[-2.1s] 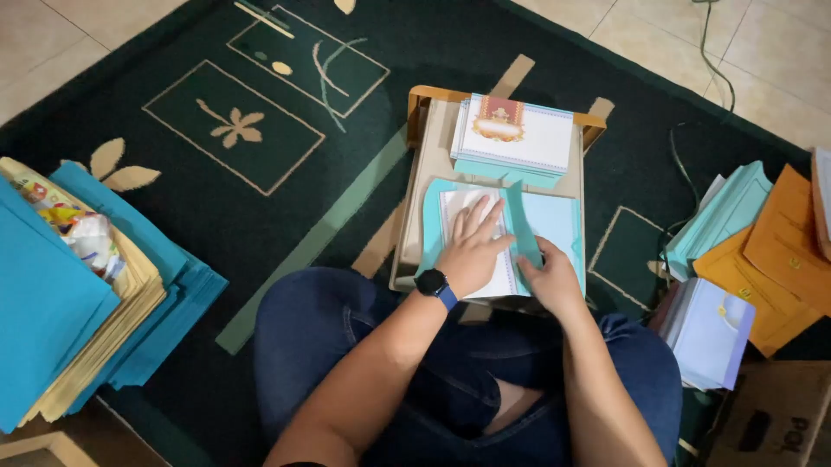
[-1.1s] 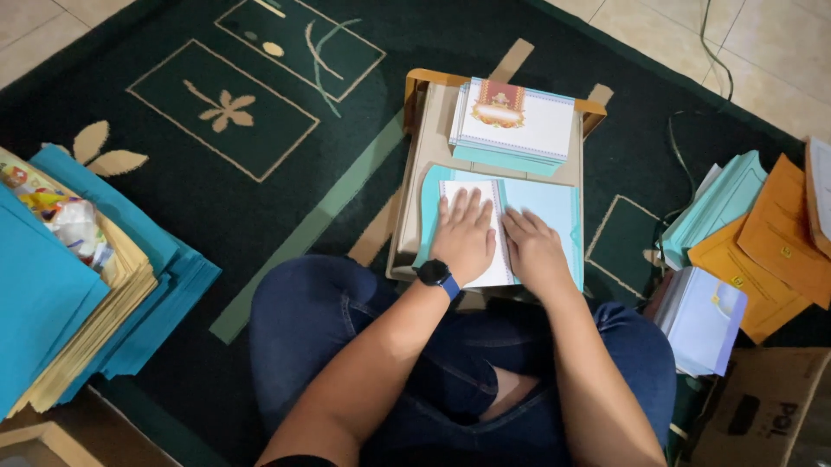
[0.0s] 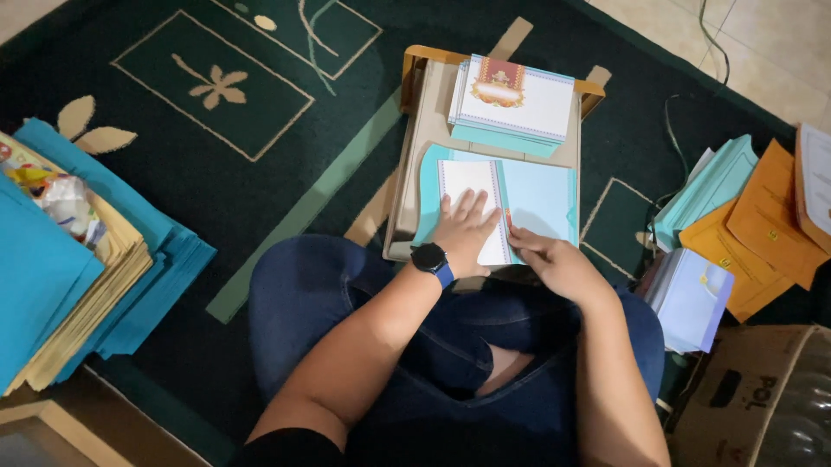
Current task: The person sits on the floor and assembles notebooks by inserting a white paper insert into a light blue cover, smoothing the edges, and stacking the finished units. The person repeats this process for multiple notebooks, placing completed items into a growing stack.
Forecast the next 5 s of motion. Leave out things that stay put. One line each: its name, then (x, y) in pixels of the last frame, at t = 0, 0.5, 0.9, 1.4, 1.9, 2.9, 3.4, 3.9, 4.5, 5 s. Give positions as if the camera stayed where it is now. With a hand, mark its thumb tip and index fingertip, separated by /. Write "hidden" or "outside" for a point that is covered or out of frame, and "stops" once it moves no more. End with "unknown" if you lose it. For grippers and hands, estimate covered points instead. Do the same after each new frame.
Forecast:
light blue and white folded card: (474, 213) (516, 221) (544, 198) (533, 91) (521, 90) stops
light blue and white folded card: (535, 202) (535, 202) (535, 202) (535, 202) (535, 202) (507, 200) (505, 202) (503, 203) (470, 200) (474, 204)
left hand: (488, 272)/(496, 210) (515, 225)/(516, 223) (508, 186)/(502, 185) (480, 203)/(483, 188) (502, 221)/(508, 202) (508, 230)/(510, 207) (507, 231)/(511, 208) (507, 232)/(511, 208) (484, 203)/(485, 181) (479, 202)/(484, 177)
right hand: (524, 251)/(508, 243) (573, 232)/(575, 214) (587, 221)/(593, 207) (577, 104)/(594, 91) (568, 163)/(597, 149) (572, 214)/(575, 203) (572, 227)/(585, 207) (542, 244)/(576, 219) (500, 243)/(493, 235) (493, 203)/(506, 174)

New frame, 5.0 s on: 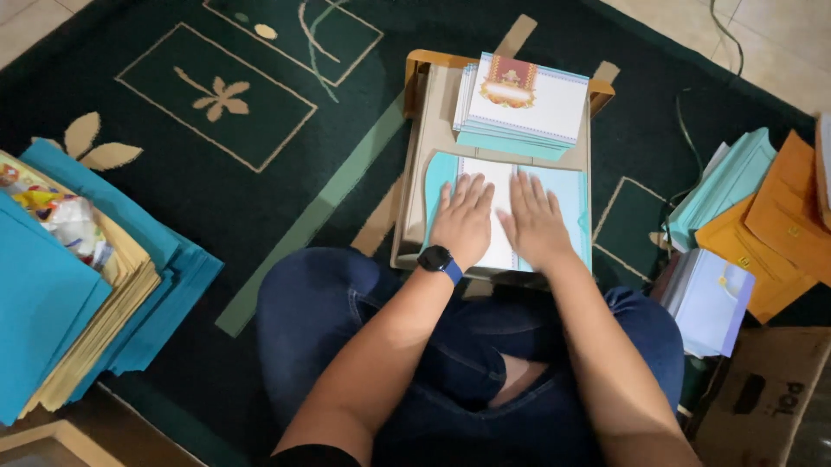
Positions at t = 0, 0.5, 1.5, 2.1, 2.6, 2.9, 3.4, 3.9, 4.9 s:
light blue and white folded card: (483, 213) (482, 213) (518, 164) (503, 209) (486, 215) (490, 215) (485, 216) (514, 245) (538, 98)
left hand: (488, 210)/(492, 184) (482, 209)/(487, 183) (486, 181)/(478, 167) (492, 209)/(493, 173) (504, 213)/(500, 176) (500, 221)/(497, 192) (500, 218)/(497, 191) (519, 257)/(523, 250) (498, 215)/(501, 197)
right hand: (503, 211)/(515, 180) (517, 250)/(524, 234) (563, 208)/(599, 183) (537, 227)/(535, 211) (521, 241)/(509, 231) (518, 221)/(509, 191) (525, 269)/(511, 226) (587, 241)/(579, 232) (568, 106)/(606, 83)

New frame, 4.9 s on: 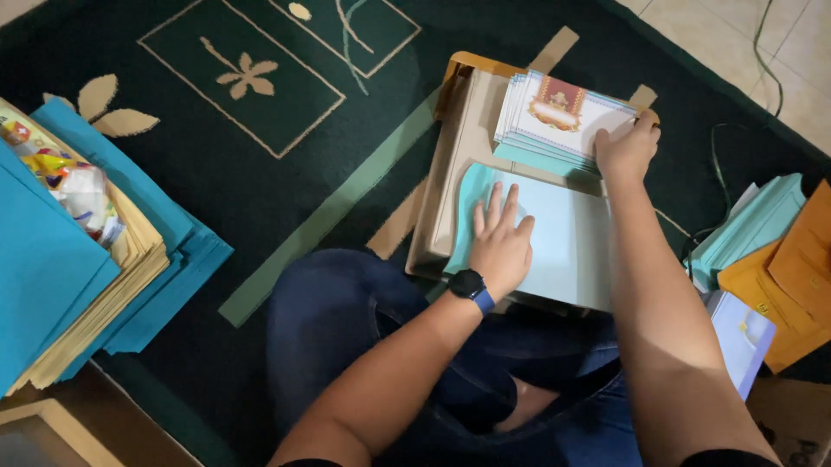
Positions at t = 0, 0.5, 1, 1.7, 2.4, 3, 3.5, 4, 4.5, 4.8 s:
light blue and white folded card: (539, 239) (539, 239) (538, 241) (544, 246) (510, 245) (500, 232) (505, 235) (563, 235) (525, 240) (508, 240)
left hand: (523, 240)/(528, 222) (546, 273)/(556, 259) (550, 283)/(551, 247) (552, 284)/(550, 251) (526, 235)/(536, 195) (515, 238)/(521, 212) (508, 239)/(520, 205) (543, 233)/(540, 227) (506, 235)/(507, 184) (518, 240)/(521, 212)
right hand: (601, 132)/(643, 113) (606, 219)/(644, 199) (610, 276)/(627, 254) (616, 286)/(620, 273) (541, 295)/(536, 274) (534, 231)/(537, 199) (536, 265)/(562, 237) (606, 259)/(611, 244) (554, 257)/(562, 234) (546, 258)/(530, 265)

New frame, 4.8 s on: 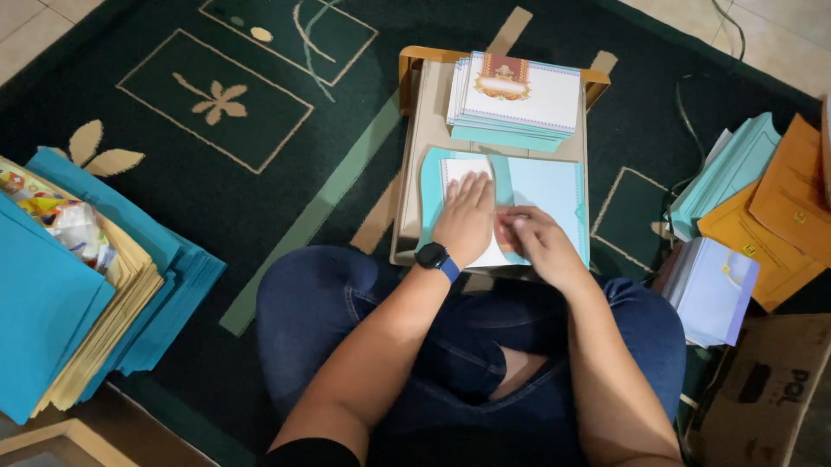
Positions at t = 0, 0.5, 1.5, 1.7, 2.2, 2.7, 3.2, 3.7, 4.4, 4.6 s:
light blue and white folded card: (480, 211) (483, 212) (489, 212) (478, 213) (477, 215) (478, 212) (544, 197) (535, 86) (526, 91) (526, 91)
light blue and white folded card: (545, 192) (545, 192) (545, 192) (545, 192) (545, 192) (545, 192) (545, 192) (545, 192) (507, 206) (509, 209)
left hand: (491, 210)/(490, 183) (492, 217)/(492, 187) (491, 218)/(513, 218) (494, 216)/(506, 212) (494, 218)/(493, 191) (509, 285)/(504, 211) (504, 207)/(520, 190) (490, 206)/(496, 187) (527, 249)/(527, 209) (523, 243)/(520, 207)
right hand: (515, 221)/(502, 232) (509, 198)/(498, 166) (551, 226)/(544, 208) (528, 233)/(514, 224) (507, 210)/(498, 182) (517, 225)/(509, 198) (574, 191)/(586, 161) (583, 86)/(604, 65) (582, 229)/(598, 229) (571, 235)/(591, 227)

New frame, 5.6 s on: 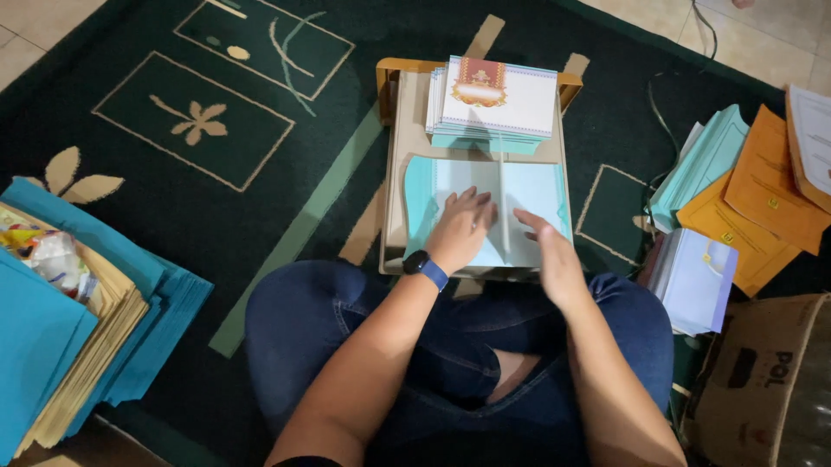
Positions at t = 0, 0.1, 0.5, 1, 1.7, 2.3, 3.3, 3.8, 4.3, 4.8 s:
light blue and white folded card: (496, 208) (477, 206) (456, 213) (453, 214) (457, 210) (489, 184) (467, 220) (468, 214) (460, 212) (458, 216)
left hand: (492, 206)/(496, 213) (461, 183)/(469, 178) (474, 216)/(473, 190) (467, 212)/(472, 190) (467, 212)/(473, 183) (454, 181)/(447, 184) (471, 221)/(472, 190) (485, 218)/(494, 193) (473, 214)/(487, 200) (470, 212)/(471, 189)
right hand: (546, 222)/(516, 209) (505, 236)/(495, 224) (495, 247)/(489, 225) (487, 220)/(485, 190) (496, 245)/(495, 232) (525, 211)/(536, 187) (487, 202)/(480, 174) (535, 211)/(518, 212) (504, 225)/(495, 233) (481, 194)/(474, 165)

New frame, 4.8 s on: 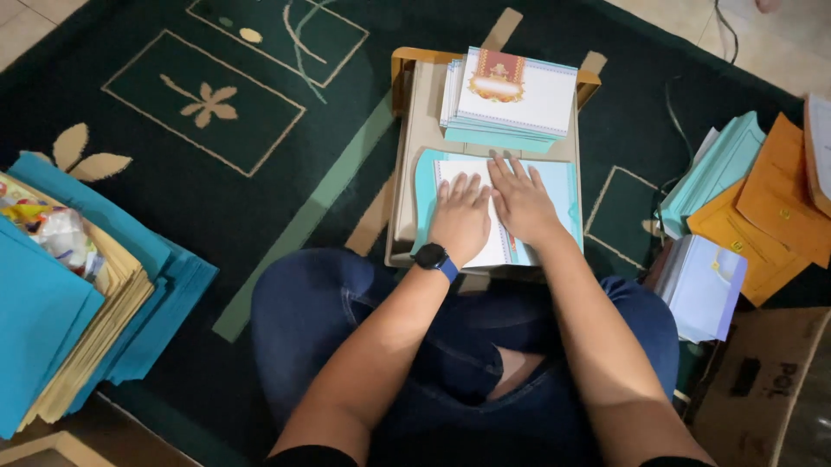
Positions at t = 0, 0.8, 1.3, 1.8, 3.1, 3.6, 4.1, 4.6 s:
light blue and white folded card: (474, 213) (529, 212) (518, 92) (509, 95) stops
light blue and white folded card: (556, 192) (556, 192) (556, 192) (556, 192) (480, 201) (467, 206) (468, 210) (516, 208)
left hand: (485, 210)/(487, 187) (482, 209)/(496, 203) (499, 218)/(508, 206) (517, 249)/(515, 216) (469, 175)/(463, 151) (479, 206)/(481, 180) (476, 204)/(476, 177) (491, 197)/(500, 184)
right hand: (498, 192)/(492, 163) (565, 211)/(595, 178) (560, 88)/(592, 62) (566, 135)/(597, 113) (500, 254)/(501, 239) (493, 192)/(497, 165) (503, 245)/(518, 222) (549, 216)/(542, 206)

